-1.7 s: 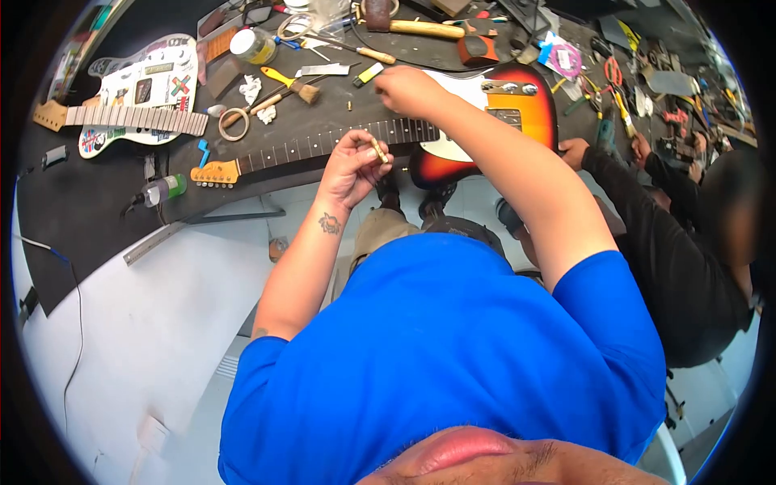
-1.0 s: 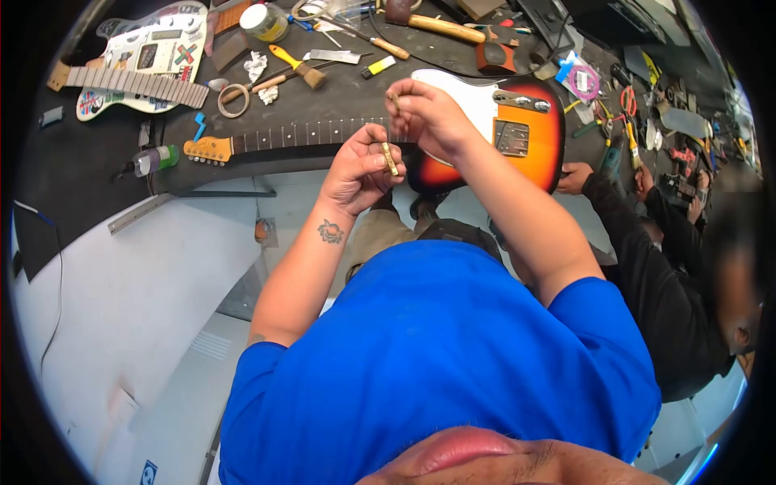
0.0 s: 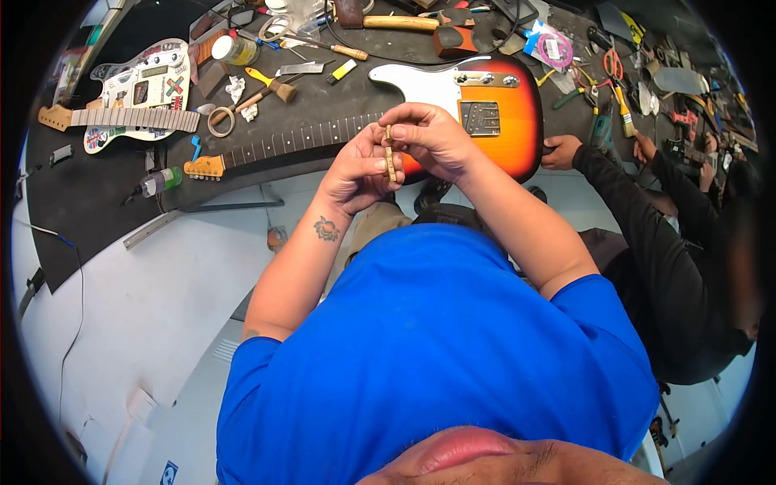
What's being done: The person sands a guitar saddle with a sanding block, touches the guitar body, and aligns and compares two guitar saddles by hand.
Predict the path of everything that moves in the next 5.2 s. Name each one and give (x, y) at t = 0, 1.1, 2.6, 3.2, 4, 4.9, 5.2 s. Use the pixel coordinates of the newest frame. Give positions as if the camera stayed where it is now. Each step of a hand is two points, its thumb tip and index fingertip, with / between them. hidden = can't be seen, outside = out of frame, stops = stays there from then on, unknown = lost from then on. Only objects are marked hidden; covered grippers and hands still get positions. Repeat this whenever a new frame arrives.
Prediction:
small tan guitar saddle: (390, 164) (393, 172) (390, 174) (385, 170) (393, 189) stops
small tan guitar saddle: (388, 135) (390, 144) (387, 148) (386, 148) (393, 163) stops
left hand: (384, 160)/(392, 132) (384, 168)/(403, 130) (382, 171)/(395, 138) (379, 167)/(391, 136) (387, 186)/(402, 152) (389, 187)/(408, 150) (391, 186)/(409, 152)
right hand: (396, 132)/(383, 120) (397, 136)/(389, 130) (395, 147)/(386, 132) (398, 131)/(382, 118) (398, 163)/(386, 162) (400, 163)/(378, 159) (403, 165)/(380, 157)

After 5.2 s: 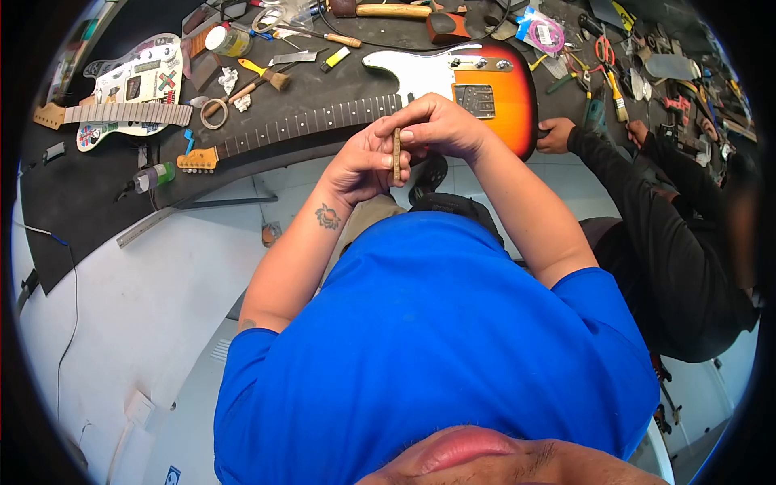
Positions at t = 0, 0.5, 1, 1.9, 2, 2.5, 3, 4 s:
small tan guitar saddle: (396, 164) (406, 166) (411, 166) (416, 162) (414, 162) (408, 165) (413, 193) (411, 211)
small tan guitar saddle: (396, 137) (407, 139) (414, 140) (417, 136) (418, 136) (428, 164) (421, 205) (416, 226)
left hand: (389, 162)/(407, 129) (401, 163)/(414, 130) (406, 163)/(417, 130) (409, 160)/(421, 125) (408, 160)/(422, 124) (412, 159)/(434, 150) (423, 193)/(432, 207) (422, 221)/(421, 232)
right hand: (402, 139)/(378, 134) (414, 140)/(390, 136) (421, 142)/(396, 135) (423, 140)/(396, 129) (424, 142)/(398, 130) (436, 175)/(434, 154) (418, 213)/(427, 199) (409, 231)/(422, 223)

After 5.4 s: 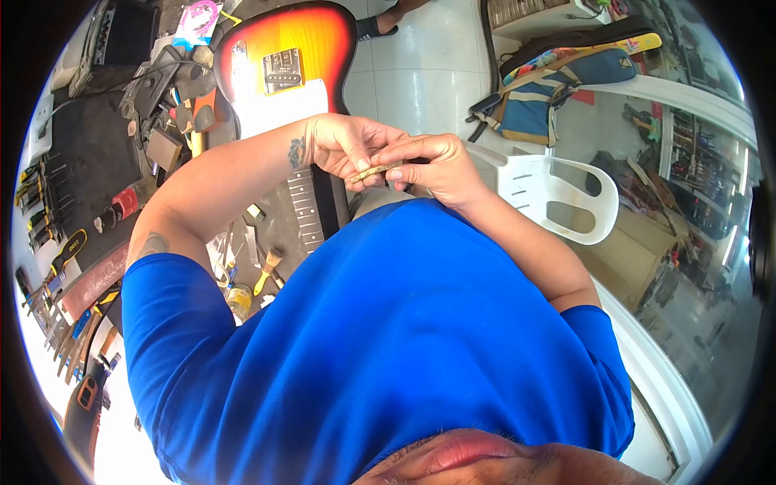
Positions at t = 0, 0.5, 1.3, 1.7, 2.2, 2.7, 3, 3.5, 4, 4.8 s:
small tan guitar saddle: (364, 175) (364, 178) (368, 180) (363, 169) (388, 140) (531, 210) (556, 235) (564, 241) (550, 232) (537, 198)
small tan guitar saddle: (384, 167) (384, 171) (389, 172) (407, 149) (444, 132) (565, 195) (585, 218) (586, 222) (575, 216) (563, 185)
left hand: (366, 171)/(411, 163) (367, 171)/(413, 166) (367, 175)/(408, 173) (369, 161)/(394, 154) (380, 150)/(387, 130) (518, 216)/(521, 208) (547, 234)/(547, 234) (558, 243)/(554, 242) (546, 229)/(536, 240) (534, 201)/(515, 195)
right hand: (391, 174)/(381, 159) (391, 175)/(382, 163) (391, 179)/(383, 167) (408, 156)/(402, 144) (445, 141)/(442, 124) (559, 210)/(562, 188) (576, 233)/(580, 212) (577, 235)/(582, 218) (569, 229)/(570, 213) (559, 199)/(555, 181)

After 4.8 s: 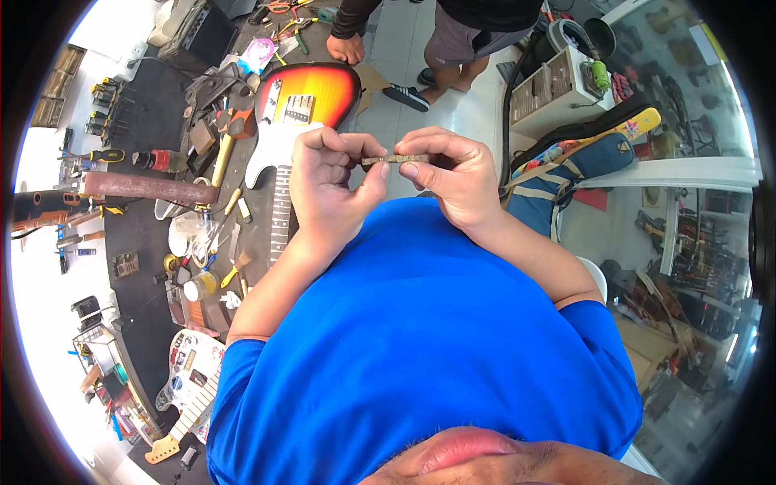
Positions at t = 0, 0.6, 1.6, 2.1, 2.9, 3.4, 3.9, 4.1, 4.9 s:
small tan guitar saddle: (377, 160) (395, 148) (467, 172) (471, 184) (470, 194) (473, 191) (471, 185) (466, 187) (462, 193)
small tan guitar saddle: (412, 158) (429, 146) (490, 165) (495, 173) (498, 188) (498, 186) (493, 181) (489, 178) (487, 187)
left hand: (384, 170)/(341, 142) (401, 157)/(359, 131) (462, 184)/(438, 166) (468, 191)/(439, 171) (471, 199)/(433, 176) (477, 196)/(440, 171) (466, 192)/(459, 180) (451, 191)/(460, 182) (465, 200)/(450, 180)
right hand: (409, 170)/(402, 153) (424, 157)/(419, 140) (486, 178)/(479, 162) (494, 183)/(486, 170) (496, 197)/(486, 182) (493, 198)/(489, 183) (490, 191)/(483, 176) (490, 185)/(482, 172) (483, 196)/(477, 185)

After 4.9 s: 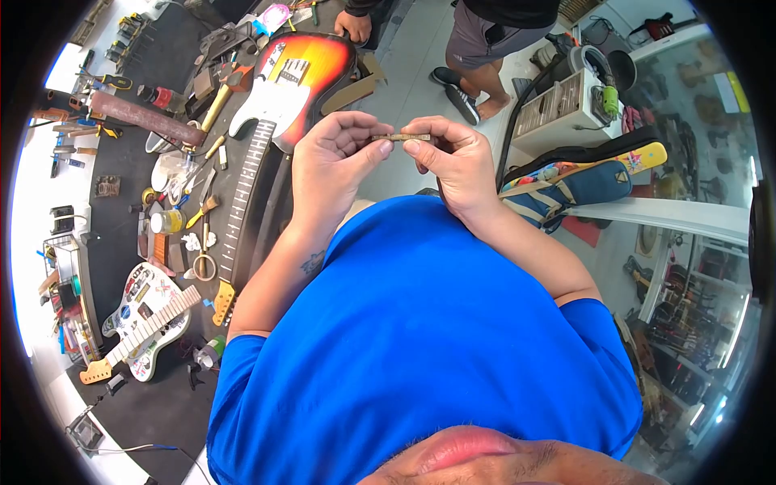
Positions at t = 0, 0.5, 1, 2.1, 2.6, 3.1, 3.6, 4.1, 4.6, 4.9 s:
left hand: (387, 144)/(376, 122) (385, 147)/(369, 124) (381, 149)/(353, 120) (381, 150)/(351, 118) (384, 143)/(355, 114) (389, 137)/(360, 109) (391, 133)/(362, 107) (396, 140)/(367, 111) stops

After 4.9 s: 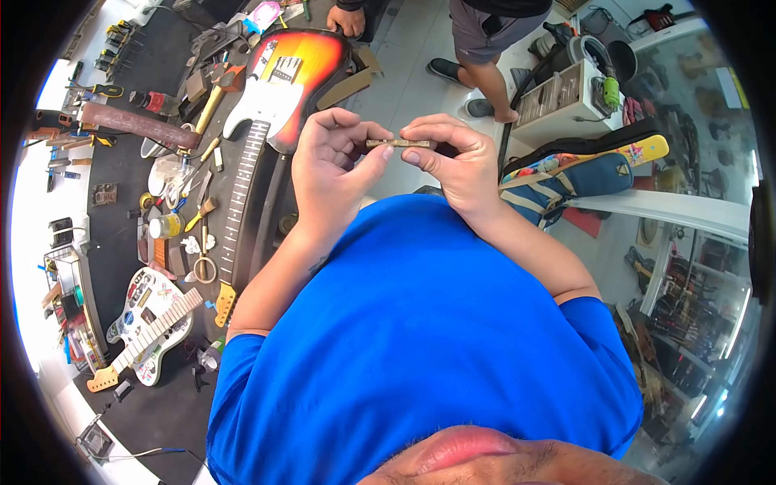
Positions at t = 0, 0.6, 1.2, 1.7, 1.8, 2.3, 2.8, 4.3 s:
small tan guitar saddle: (383, 143) (385, 139) (388, 134) (388, 129) (389, 128) (393, 128) hidden hidden
left hand: (387, 149)/(356, 121) (389, 145)/(357, 117) (392, 140)/(361, 112) (392, 135)/(362, 107) (394, 134)/(363, 105) (393, 136)/(369, 103) unknown
right hand: (405, 158)/(406, 138) (407, 154)/(408, 136) (409, 149)/(409, 132) (410, 144)/(409, 126) (410, 143)/(409, 126) (413, 143)/(413, 126) (415, 146)/(414, 128) (414, 155)/(415, 138)

